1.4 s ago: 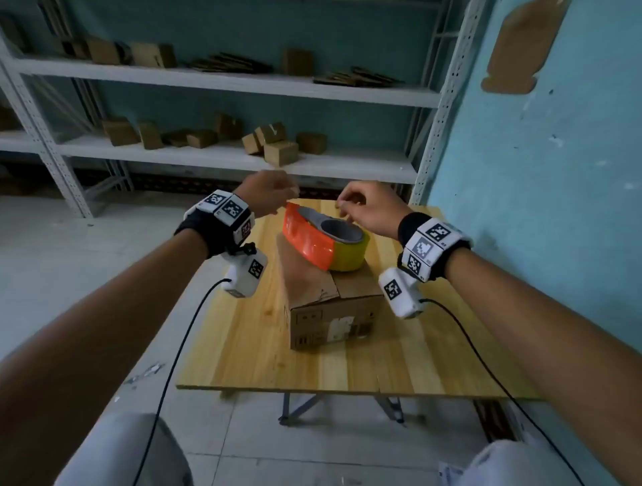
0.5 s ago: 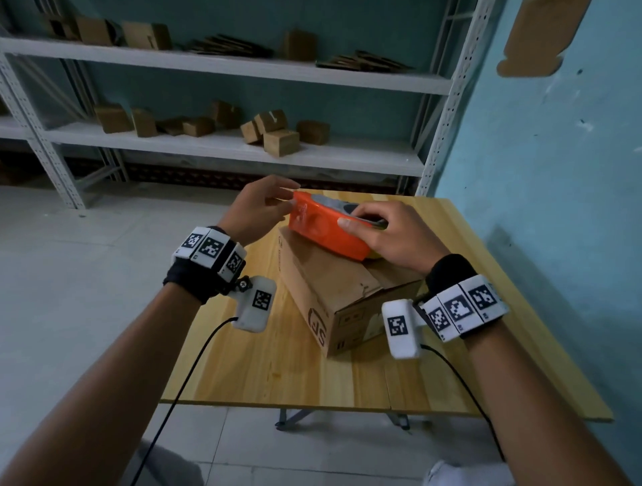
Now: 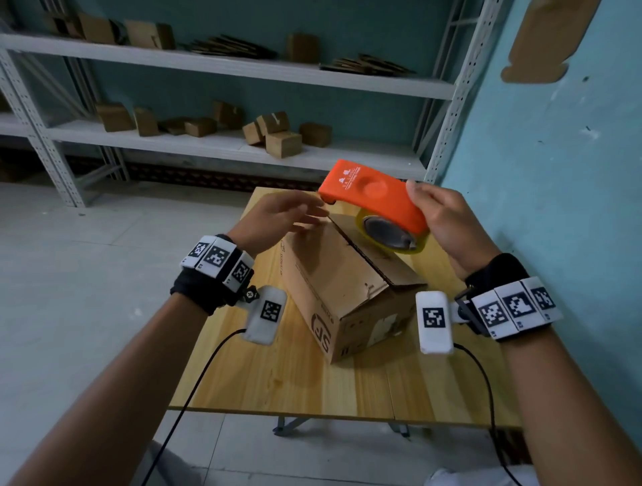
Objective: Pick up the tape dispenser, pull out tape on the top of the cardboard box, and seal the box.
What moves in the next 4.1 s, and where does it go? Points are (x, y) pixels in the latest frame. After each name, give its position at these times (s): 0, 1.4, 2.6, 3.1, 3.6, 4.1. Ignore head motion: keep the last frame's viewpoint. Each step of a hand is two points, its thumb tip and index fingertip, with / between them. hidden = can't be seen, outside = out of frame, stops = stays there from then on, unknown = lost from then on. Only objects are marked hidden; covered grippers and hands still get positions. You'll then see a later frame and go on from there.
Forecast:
orange tape dispenser with tape roll: (379, 205) (379, 225) (372, 228) (378, 228) (399, 225) (404, 231)
brown SF cardboard box: (348, 287) (367, 292) stops
left hand: (305, 206)/(323, 202) (305, 202)/(322, 228) (308, 225)/(314, 243) (314, 211)/(313, 244) (303, 212)/(292, 244) (304, 219)/(294, 253)
right hand: (406, 179)/(393, 208) (387, 180)/(384, 206) (358, 181)/(375, 212) (361, 184)/(390, 213) (384, 178)/(405, 210) (390, 187)/(415, 217)

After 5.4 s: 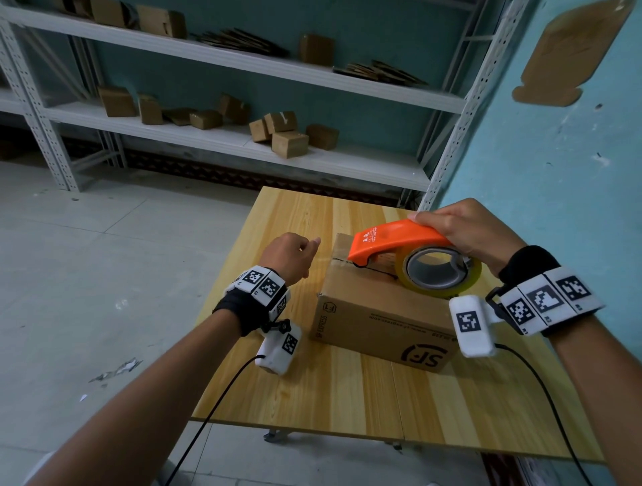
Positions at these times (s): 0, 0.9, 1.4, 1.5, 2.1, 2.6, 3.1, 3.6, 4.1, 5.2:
orange tape dispenser with tape roll: (417, 256) (413, 255) (412, 255) (412, 255) (413, 255) (412, 256) (412, 256) (411, 257) (411, 257) (403, 259)
left hand: (318, 235)/(309, 265) (325, 244)/(319, 272) (325, 246)/(319, 271) (325, 246)/(318, 271) (323, 252)/(316, 270) (324, 255)/(315, 270) (326, 234)/(329, 232) (338, 226)/(360, 258) (343, 237)/(338, 230) (345, 242)/(341, 243)
right hand: (407, 211)/(427, 243) (405, 210)/(426, 241) (401, 211)/(424, 241) (401, 211)/(425, 242) (402, 210)/(422, 242) (401, 212)/(419, 242) (400, 212)/(416, 238) (398, 214)/(418, 241) (398, 214)/(419, 242) (389, 216)/(411, 244)

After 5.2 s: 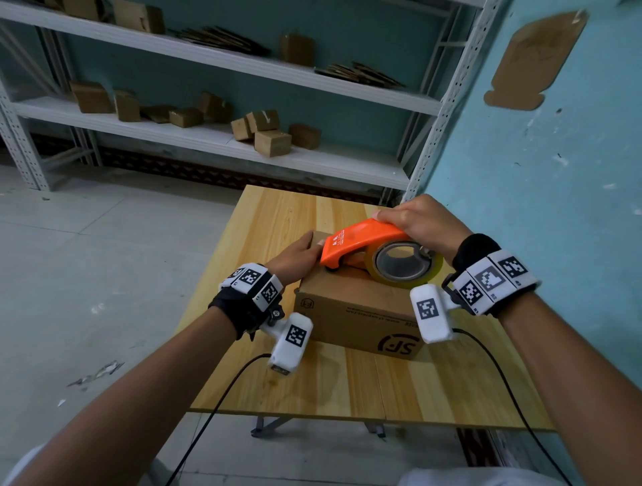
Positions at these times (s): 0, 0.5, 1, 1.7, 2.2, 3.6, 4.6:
orange tape dispenser with tape roll: (383, 252) (344, 249) (345, 249) (346, 250) (347, 250) (352, 251) (360, 253)
left hand: (328, 236)/(324, 238) (291, 237)/(284, 238) (287, 236)/(296, 227) (293, 238)/(299, 226) (291, 238)/(299, 227) (293, 241)/(301, 229) (298, 242)/(304, 230)
right hand: (369, 211)/(391, 237) (328, 207)/(351, 232) (326, 207)/(348, 231) (321, 214)/(350, 234) (323, 212)/(350, 234) (329, 213)/(357, 236) (337, 214)/(364, 238)

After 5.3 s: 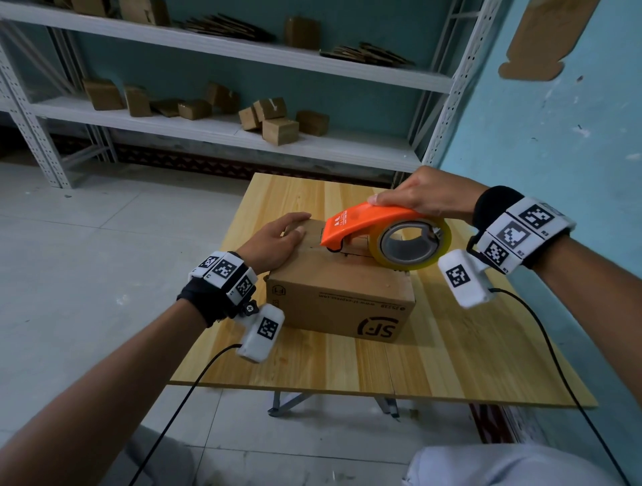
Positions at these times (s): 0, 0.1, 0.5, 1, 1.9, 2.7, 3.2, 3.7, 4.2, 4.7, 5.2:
orange tape dispenser with tape roll: (388, 234) (389, 234) (396, 238) (394, 238) (395, 238) (394, 239) (386, 238) (361, 237) stops
left hand: (304, 225)/(312, 213) (304, 224)/(312, 213) (306, 223)/(314, 212) (311, 221)/(315, 214) (324, 237)/(327, 216) (332, 240)/(338, 215) (325, 243)/(329, 216) (301, 243)/(308, 215) stops
right hand: (367, 196)/(395, 222) (368, 196)/(395, 223) (373, 198)/(399, 224) (368, 201)/(393, 224) (370, 199)/(391, 221) (368, 200)/(390, 221) (358, 200)/(384, 223) (333, 199)/(363, 219) stops

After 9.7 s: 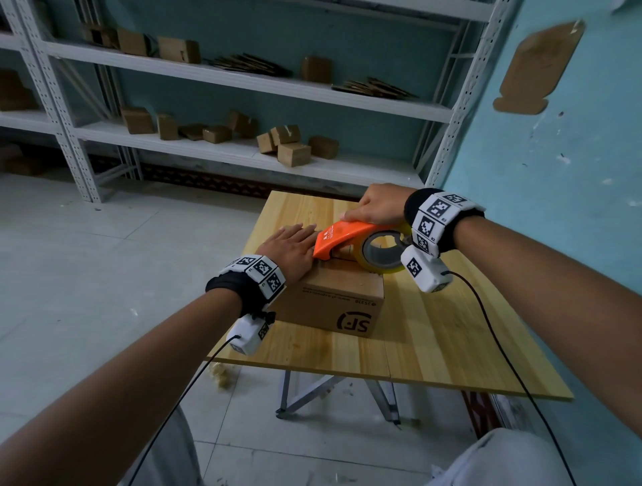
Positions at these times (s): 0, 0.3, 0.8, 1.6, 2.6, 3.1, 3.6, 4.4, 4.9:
orange tape dispenser with tape roll: (365, 245) (365, 245) (369, 245) (381, 248) (396, 252) stops
left hand: (315, 250)/(322, 228) (314, 254)/(322, 234) (314, 253)/(322, 234) (314, 254)/(319, 234) (319, 248)/(320, 232) (328, 253)/(335, 226) (341, 248)/(342, 233) (345, 251)/(346, 230) (345, 252)/(346, 229)
right hand: (337, 213)/(361, 227) (337, 214)/(362, 227) (340, 213)/(363, 225) (353, 219)/(375, 229) (372, 217)/(397, 235) (373, 218)/(397, 238) (370, 219)/(394, 238) stops

